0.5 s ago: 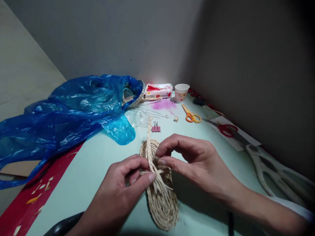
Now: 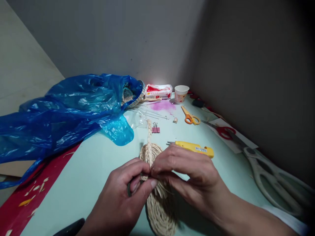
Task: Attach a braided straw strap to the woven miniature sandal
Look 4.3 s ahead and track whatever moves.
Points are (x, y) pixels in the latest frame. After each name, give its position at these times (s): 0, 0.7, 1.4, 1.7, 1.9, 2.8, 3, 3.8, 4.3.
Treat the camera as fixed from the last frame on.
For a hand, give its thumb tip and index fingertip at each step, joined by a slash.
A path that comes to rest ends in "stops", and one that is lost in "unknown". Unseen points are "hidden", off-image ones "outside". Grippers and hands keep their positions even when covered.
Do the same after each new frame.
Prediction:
braided straw strap: (150, 152) (154, 150) (155, 147) (160, 151) (158, 154) (152, 157) (151, 159) (144, 159) (143, 161)
tiny silver metal ring: hidden hidden hidden hidden (154, 173) (157, 164) (156, 165) (167, 166) hidden
left hand: (157, 176)/(156, 186) (160, 177)/(154, 194) (155, 171)/(155, 191) (155, 170)/(156, 183) (155, 170)/(156, 177) (152, 170)/(152, 174) (152, 169)/(151, 172) (148, 171)/(144, 169) (143, 175)/(144, 180)
right hand: (157, 173)/(150, 179) (155, 177)/(153, 182) (153, 177)/(147, 169) (154, 174)/(148, 172) (154, 172)/(150, 171) (153, 163)/(157, 164) (152, 166)/(156, 164) (174, 167)/(174, 176) (167, 159)/(159, 158)

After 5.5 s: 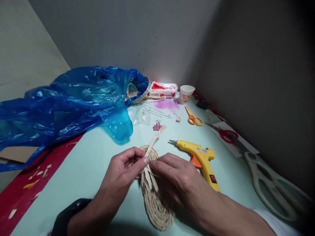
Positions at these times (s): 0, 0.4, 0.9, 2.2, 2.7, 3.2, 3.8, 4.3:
braided straw strap: (148, 152) (144, 143) (130, 134) (171, 160) (181, 160) (170, 154) (165, 138) (168, 141)
left hand: (152, 157)/(148, 163) (148, 155)/(146, 160) (134, 144)/(130, 148) (163, 171)/(156, 179) unknown
right hand: (160, 173)/(150, 179) (158, 171)/(151, 179) (160, 166)/(147, 156) (162, 180)/(161, 179) (163, 181)/(166, 175) (153, 180)/(157, 176) (160, 171)/(157, 173) (161, 164)/(158, 165)

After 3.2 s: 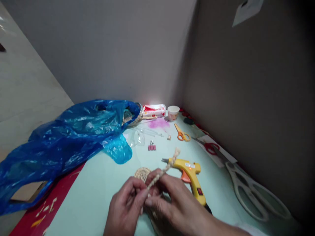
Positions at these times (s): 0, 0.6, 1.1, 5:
braided straw strap: (158, 176) (154, 163) (156, 165) (119, 153)
left hand: (149, 187)/(147, 197) (147, 182)/(145, 185) (148, 185)/(148, 187) (124, 175)/(117, 172)
right hand: (145, 201)/(149, 196) (151, 192)/(148, 194) (151, 186)/(150, 187) (154, 198)/(148, 190)

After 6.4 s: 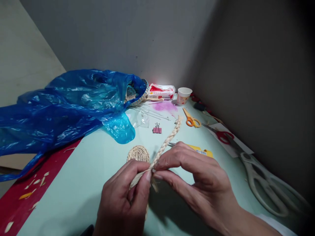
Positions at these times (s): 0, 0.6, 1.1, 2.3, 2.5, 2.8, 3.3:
braided straw strap: (162, 149) (165, 152) (173, 144) (196, 185) (203, 205) (186, 221) (154, 119)
left hand: (146, 171)/(154, 176) (145, 174)/(155, 172) (148, 179)/(161, 185) (187, 230)/outside unknown
right hand: (158, 174)/(157, 175) (156, 171)/(162, 179) (152, 175)/(159, 181) outside outside outside (134, 146)/(135, 130)

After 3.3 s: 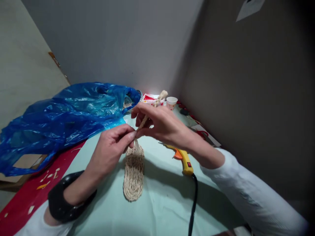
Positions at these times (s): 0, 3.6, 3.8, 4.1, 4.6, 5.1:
braided straw strap: (145, 120) (176, 146) (177, 150) (185, 177) (172, 187) (159, 200)
right hand: (134, 137)/(134, 126) (149, 163)/(142, 154) (152, 166)/(143, 161) (159, 190)/(148, 193) (149, 209)/(146, 217) (149, 208)/(148, 213)

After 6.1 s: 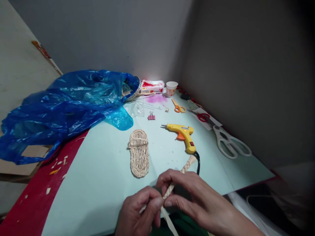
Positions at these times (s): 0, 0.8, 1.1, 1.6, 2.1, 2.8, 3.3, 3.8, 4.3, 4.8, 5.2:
braided straw strap: (170, 189) (163, 164) (154, 155) (151, 157) (168, 158) (172, 166) (181, 166) (172, 159) (157, 149) (159, 150) (155, 147)
tiny silver metal ring: hidden hidden (150, 174) (150, 175) (162, 175) (165, 176) (168, 176) hidden hidden hidden hidden
right hand: (165, 198)/(161, 193) (162, 175)/(155, 154) (156, 190)/(158, 179) (160, 189)/(159, 189) (162, 173)/(161, 175) (165, 177)/(164, 176) (165, 179)/(168, 176) (189, 130)/(192, 130) (161, 166)/(159, 165) (161, 158)/(162, 160) (155, 160)/(160, 173)

